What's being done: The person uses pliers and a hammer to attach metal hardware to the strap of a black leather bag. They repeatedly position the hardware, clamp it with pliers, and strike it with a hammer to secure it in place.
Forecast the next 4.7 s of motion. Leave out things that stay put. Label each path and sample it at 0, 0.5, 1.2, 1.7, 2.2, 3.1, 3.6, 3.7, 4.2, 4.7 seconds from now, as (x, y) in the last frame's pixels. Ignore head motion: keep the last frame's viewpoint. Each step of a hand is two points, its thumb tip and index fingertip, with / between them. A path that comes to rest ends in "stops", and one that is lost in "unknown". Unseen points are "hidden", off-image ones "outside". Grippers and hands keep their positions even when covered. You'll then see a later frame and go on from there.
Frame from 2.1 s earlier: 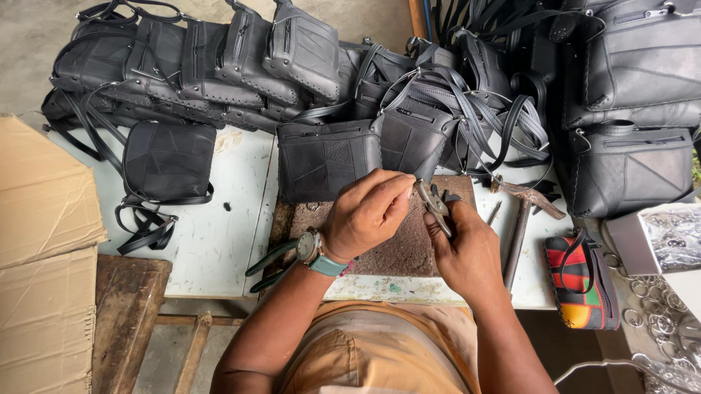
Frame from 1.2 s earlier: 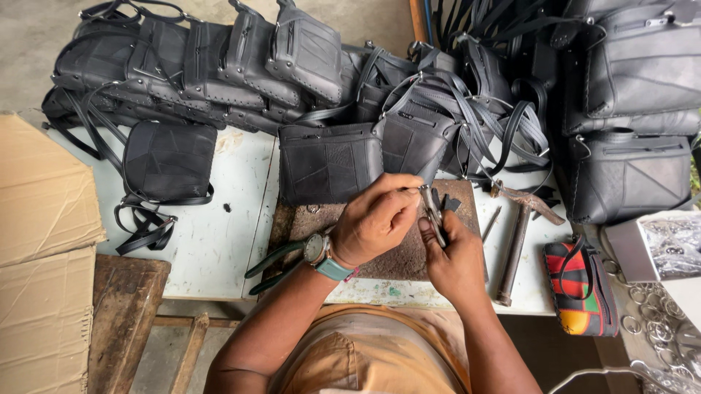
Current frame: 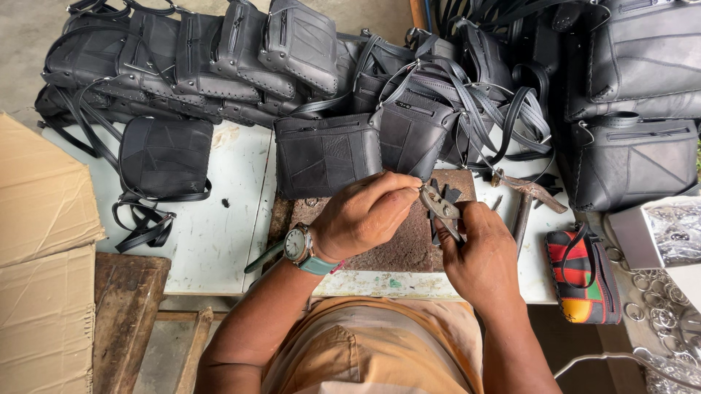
steel slip-joint pliers: (444, 210) (441, 213) (474, 217) (432, 190) (415, 185) (485, 216) (435, 212) (438, 212) (440, 206) (426, 202)
black leather bag with strap: (328, 155) (328, 155) (342, 158) (363, 196) (375, 182) (402, 197) (412, 207) (413, 208) (411, 209) (406, 202)
black leather pull tab with ring: hidden hidden (443, 211) (395, 184) (378, 179) (444, 221) (396, 204) (398, 206) (393, 203) (387, 200)
left hand: (410, 200)/(414, 189) (421, 218)/(415, 200) (314, 138)/(294, 126) (329, 186)/(315, 161) (336, 158)/(361, 147) (375, 165)/(378, 151) (392, 186)/(391, 175) (393, 188)/(396, 178) (395, 189)/(400, 181) (398, 202)/(381, 170)
right hand: (438, 223)/(459, 224) (442, 229)/(450, 228) (449, 222)/(463, 228) (411, 203)/(437, 169) (404, 196)/(423, 169) (474, 228)/(493, 175) (447, 234)/(457, 174) (450, 234)/(460, 173) (453, 232)/(460, 171) (428, 222)/(452, 173)

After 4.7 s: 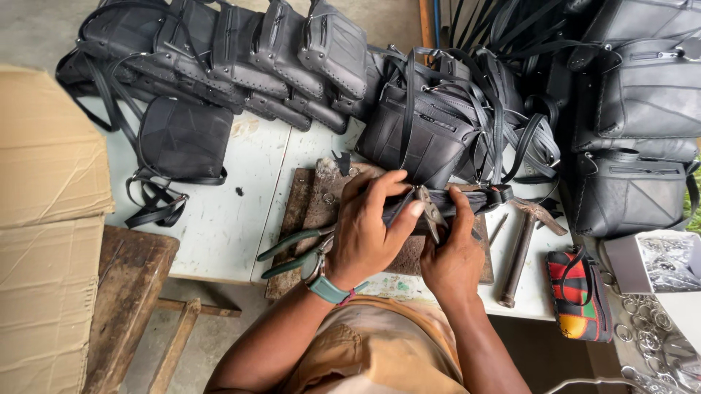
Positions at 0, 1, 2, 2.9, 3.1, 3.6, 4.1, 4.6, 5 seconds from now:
steel slip-joint pliers: (433, 213) (470, 200) (446, 217) (453, 215) (453, 216) (449, 220) (435, 229) (425, 237) (440, 234)
black leather bag with strap: (422, 208) (430, 215) (435, 213) (431, 216) (429, 217) stops
left hand: (413, 207)/(401, 176) (409, 198)/(412, 190) (415, 203)/(415, 189) (411, 201)/(417, 189) (412, 202)/(417, 191) (413, 202)/(413, 193) (410, 206)/(412, 198) (404, 211)/(404, 199) (398, 217)/(403, 206)
right hand: (432, 233)/(461, 188) (479, 224)/(497, 218) (445, 242)/(462, 250) (459, 241)/(478, 242) (460, 243)/(474, 235) (449, 244)/(477, 255) (432, 253)/(453, 267) (420, 262)/(429, 282) (445, 257)/(463, 258)

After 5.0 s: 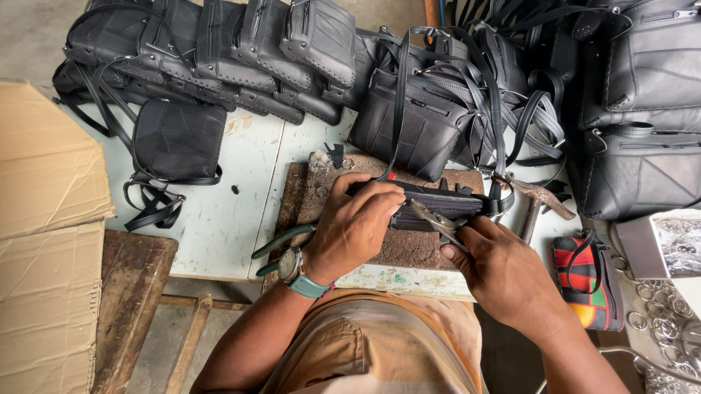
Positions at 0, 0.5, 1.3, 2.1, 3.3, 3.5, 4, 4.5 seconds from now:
steel slip-joint pliers: (439, 223) (436, 227) (444, 226) (442, 225) (445, 206) (436, 207) (434, 213) (433, 220)
black leather pull tab with ring: hidden hidden (395, 209) (374, 196) hidden hidden (384, 214) hidden
left hand: (395, 208)/(399, 197) (399, 211)/(399, 202) (378, 197)/(376, 175) (389, 199)/(389, 190) (398, 196)/(409, 194) (395, 201)/(402, 184) (397, 202)/(397, 190) (397, 204)/(402, 191)
right hand: (445, 247)/(464, 247) (439, 253)/(457, 253) (446, 253)/(460, 249) (447, 250)/(469, 253) (461, 235)/(476, 224) (447, 233)/(468, 236) (440, 239)/(460, 241) (430, 243)/(443, 259)

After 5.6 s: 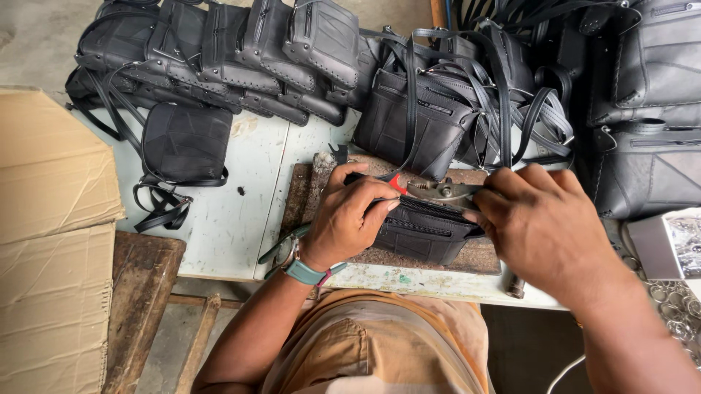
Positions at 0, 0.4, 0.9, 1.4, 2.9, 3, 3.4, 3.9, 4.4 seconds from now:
steel slip-joint pliers: (451, 194) (449, 195) (441, 213) (442, 214) (461, 203) (462, 204) (462, 206) (461, 206) (493, 207)
black leather bag with strap: (418, 231) (419, 231) (413, 232) (414, 230) (431, 231) (431, 232) (429, 231) (429, 231) (433, 225)
left hand: (394, 202)/(390, 196) (390, 208)/(388, 203) (395, 207)/(391, 203) (397, 212)/(388, 211) (404, 221)/(407, 212) (405, 220)/(408, 212) (407, 217)/(410, 208) (411, 211)/(414, 202) (417, 221)/(413, 197)
right hand: (475, 217)/(484, 202) (466, 227)/(491, 224) (452, 239)/(491, 251) (454, 248)/(476, 236) (503, 215)/(491, 187) (511, 216)/(498, 193) (512, 229)/(495, 204) (495, 237)/(492, 208) (529, 225)/(527, 213)

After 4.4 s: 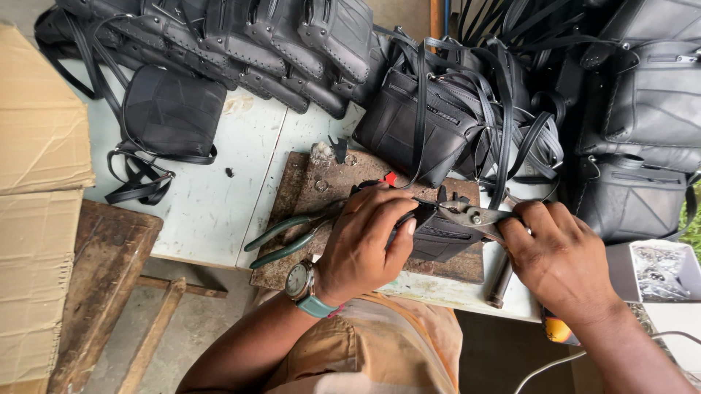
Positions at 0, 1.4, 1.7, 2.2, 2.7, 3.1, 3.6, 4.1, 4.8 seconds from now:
steel slip-joint pliers: (480, 219) (456, 221) (484, 214) (478, 219) (456, 196) (437, 208) (447, 214) (449, 221) (441, 229)
black leather bag with strap: (430, 230) (445, 225) (439, 224) (440, 221) (441, 188) stops
black leather pull tab with ring: hidden hidden hidden hidden (373, 178) (378, 182) (393, 217) (395, 221) (395, 225)
left hand: (412, 224)/(411, 200) (426, 200)/(426, 191) (415, 197)/(419, 191) (411, 238)/(416, 213) (395, 174)/(402, 170) (402, 182)/(403, 173) (399, 193)/(406, 210) (408, 198)/(411, 211) (402, 202)/(405, 215)
right hand: (510, 240)/(511, 228) (447, 248)/(455, 256) (472, 240)/(485, 255) (464, 243)/(472, 255) (443, 215)/(455, 226) (431, 231)/(438, 224) (444, 235)/(454, 222) (457, 247)/(467, 231) (448, 253)/(464, 249)

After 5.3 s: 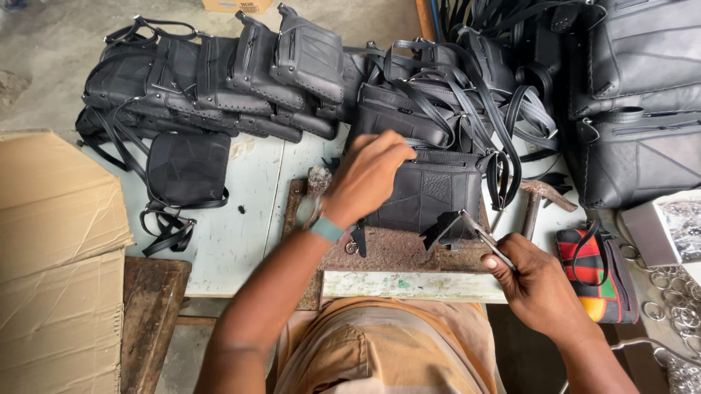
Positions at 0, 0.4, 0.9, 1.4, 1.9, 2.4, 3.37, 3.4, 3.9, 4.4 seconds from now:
steel slip-joint pliers: (485, 238) (488, 234) (535, 204) (480, 169) (474, 162) (472, 160) (461, 210) (460, 210) (452, 195) (455, 191)
black leather bag with strap: (422, 193) (416, 195) (438, 215) (410, 204) (417, 205) (415, 205) (424, 201) (423, 201) (419, 207) (418, 206)
black leather pull tab with ring: (441, 229) (443, 223) (491, 182) (437, 146) (431, 140) (426, 140) (414, 209) (414, 210) (409, 199) hidden
left hand: (395, 160)/(409, 156) (415, 164)/(394, 135) (413, 206)/(396, 194) (369, 155)/(372, 143) (399, 178)/(407, 162) (385, 188)/(376, 178) (401, 178)/(400, 157) (401, 178)/(401, 157) (413, 184)/(416, 164) (413, 186)/(417, 163)
right hand: (484, 260)/(500, 263) (487, 255)/(500, 256) (513, 225)/(517, 229) (471, 192)/(486, 200) (467, 185)/(488, 199) (465, 183)/(487, 197) (471, 232)/(490, 229) (469, 231)/(488, 227) (467, 217)/(492, 218) (467, 212)/(493, 212)

